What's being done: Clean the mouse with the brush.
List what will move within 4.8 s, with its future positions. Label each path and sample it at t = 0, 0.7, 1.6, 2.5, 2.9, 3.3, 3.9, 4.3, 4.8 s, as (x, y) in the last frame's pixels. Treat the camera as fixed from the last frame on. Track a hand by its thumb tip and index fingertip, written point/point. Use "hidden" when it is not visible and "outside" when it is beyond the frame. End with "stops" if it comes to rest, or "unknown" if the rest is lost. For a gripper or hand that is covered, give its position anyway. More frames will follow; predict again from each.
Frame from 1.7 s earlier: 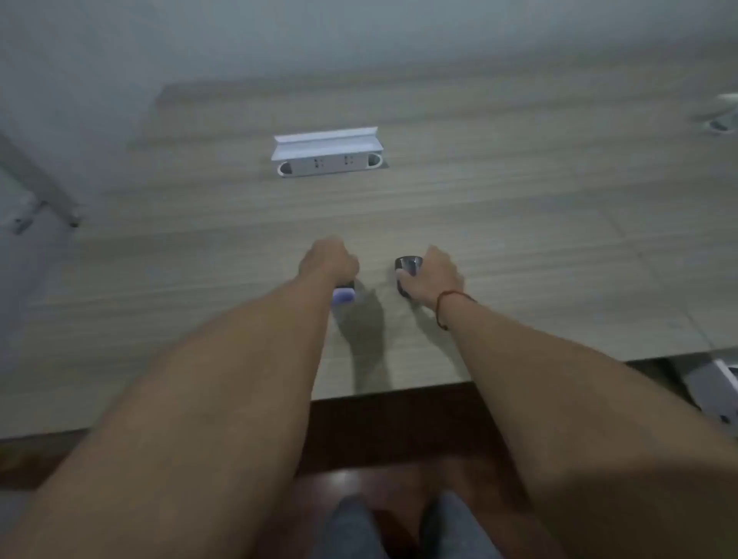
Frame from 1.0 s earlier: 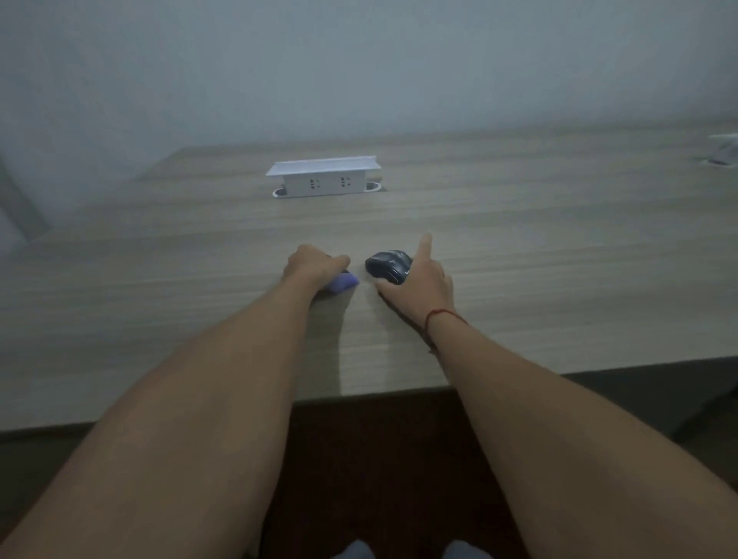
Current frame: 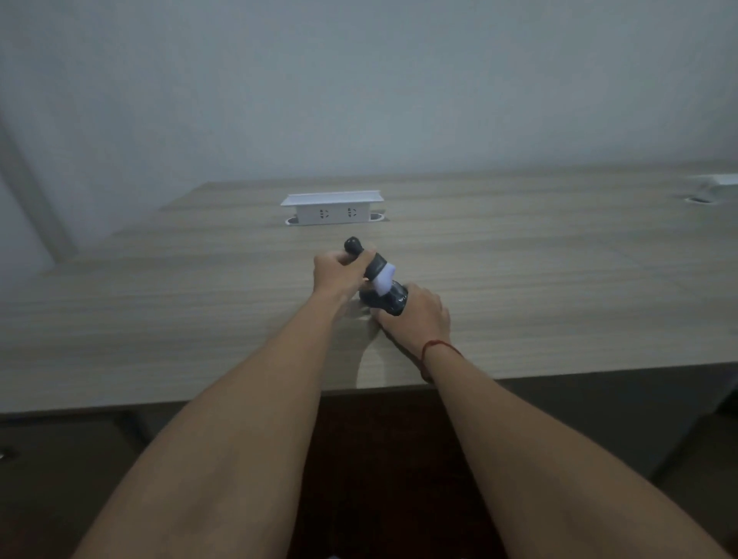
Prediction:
black-handled brush with pale bristles: (370, 263) (363, 263) (357, 273) (393, 273) (393, 272) (388, 275) (363, 278) (350, 286) (367, 295)
left hand: (376, 251)/(372, 263) (370, 247)/(357, 259) (358, 258)/(347, 269) (404, 263)/(388, 266) (405, 259)/(389, 263) (392, 260)/(377, 267) (361, 264)/(356, 274) (348, 272)/(343, 282) (369, 279)/(366, 289)
right hand: (372, 313)/(391, 306) (370, 310)/(386, 299) (368, 312)/(389, 296) (370, 315)/(406, 283) (366, 312)/(426, 262) (369, 313)/(426, 266) (377, 308)/(393, 296) (404, 281)/(408, 283) (397, 280)/(395, 300)

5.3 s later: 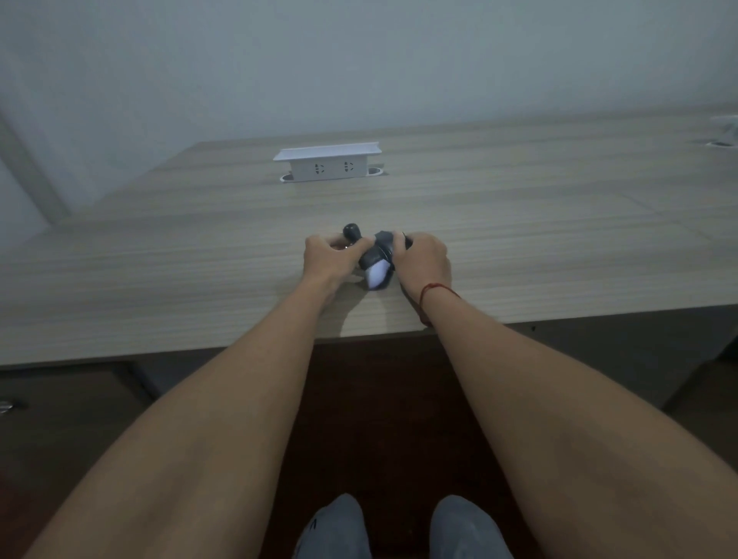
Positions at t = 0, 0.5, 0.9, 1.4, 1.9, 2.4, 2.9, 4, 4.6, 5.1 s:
black-handled brush with pale bristles: (366, 255) (356, 247) (363, 250) (363, 250) (367, 255) (367, 251) (331, 239) (359, 228) (332, 232) (357, 238)
left hand: (372, 238)/(361, 241) (363, 230)/(349, 238) (368, 235)/(354, 245) (373, 239)/(355, 245) (384, 242)/(359, 255) (379, 242)/(359, 249) (327, 221)/(316, 235) (348, 205)/(335, 214) (323, 209)/(310, 221) (349, 212)/(339, 230)
right hand: (399, 229)/(399, 248) (397, 230)/(403, 249) (399, 229)/(406, 248) (399, 230)/(409, 249) (404, 229)/(411, 246) (402, 229)/(407, 249) (365, 246)/(391, 244) (382, 277)/(389, 242) (385, 243)/(413, 233) (396, 246)/(416, 227)

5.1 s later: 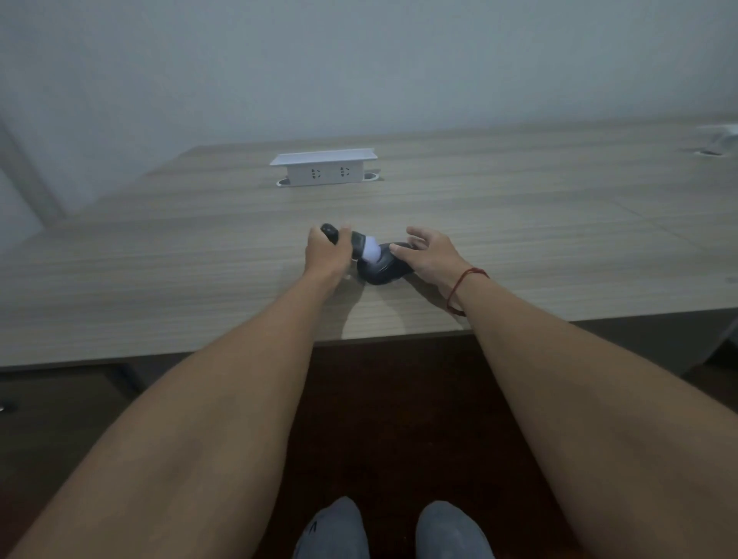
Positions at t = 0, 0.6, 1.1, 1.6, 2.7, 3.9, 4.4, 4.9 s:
black-handled brush with pale bristles: (352, 242) (348, 247) (341, 256) (345, 257) (357, 240) (354, 233) (351, 234) (350, 241)
left hand: (343, 217)/(334, 234) (343, 223)/(332, 236) (335, 233)/(323, 242) (345, 234)/(339, 254) (349, 214)/(341, 231) (351, 212)/(340, 224) (348, 215)/(335, 226) (348, 215)/(336, 230)
right hand: (389, 250)/(410, 231) (380, 249)/(404, 234) (382, 250)/(405, 235) (380, 252)/(402, 236) (383, 247)/(389, 246) (378, 277)/(399, 237) stops

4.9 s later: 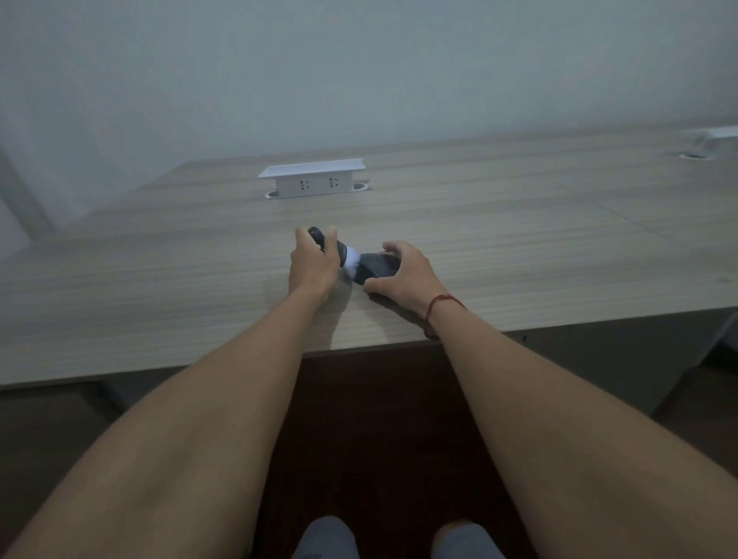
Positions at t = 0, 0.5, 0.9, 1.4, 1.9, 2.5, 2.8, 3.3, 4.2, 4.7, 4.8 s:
black-handled brush with pale bristles: (334, 249) (339, 257) (339, 257) (342, 266) (347, 266) (334, 254) (338, 252) (318, 259) (333, 273) (334, 251) (343, 243)
left hand: (331, 223)/(320, 239) (331, 233)/(329, 252) (328, 233)/(329, 257) (332, 242)/(336, 258) (338, 240)/(342, 262) (327, 231)/(326, 254) (335, 232)/(338, 255) (313, 235)/(307, 254) (329, 257)/(335, 278) (322, 233)/(324, 248) (332, 231)/(341, 247)
right hand: (362, 285)/(385, 243) (362, 268)/(388, 249) (382, 251)/(379, 252) (376, 251)/(375, 249) (381, 252)/(379, 266) (377, 253)/(373, 265) (374, 254)/(371, 270) (386, 284)/(375, 253) (369, 251)/(382, 251) (360, 286)/(388, 254) (359, 301)/(392, 250)

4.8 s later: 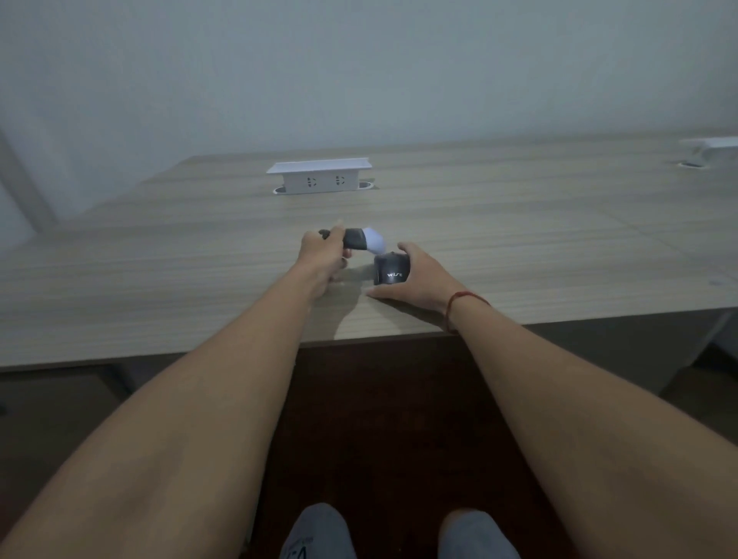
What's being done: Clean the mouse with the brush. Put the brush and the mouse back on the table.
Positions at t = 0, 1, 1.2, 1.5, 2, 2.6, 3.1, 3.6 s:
black-handled brush with pale bristles: (353, 239) (358, 250) (355, 241) (349, 266) (354, 261) (344, 254) (336, 254) (341, 247)
dark computer mouse: (392, 270) (387, 269) (385, 268) (387, 268) (387, 267) (388, 266) (397, 255) (397, 243)
left hand: (343, 226)/(351, 242) (358, 226)/(360, 253) (349, 219)/(345, 232) (349, 251)/(345, 268) (356, 245)/(353, 261) (335, 247)/(320, 244) (342, 257)/(322, 268) (352, 247)/(329, 256)
right hand: (368, 295)/(400, 247) (356, 288)/(399, 236) (354, 288)/(398, 239) (353, 295)/(396, 247) (348, 301)/(391, 256) (371, 275)/(395, 250) (384, 266)/(400, 253) (381, 250)/(405, 231)

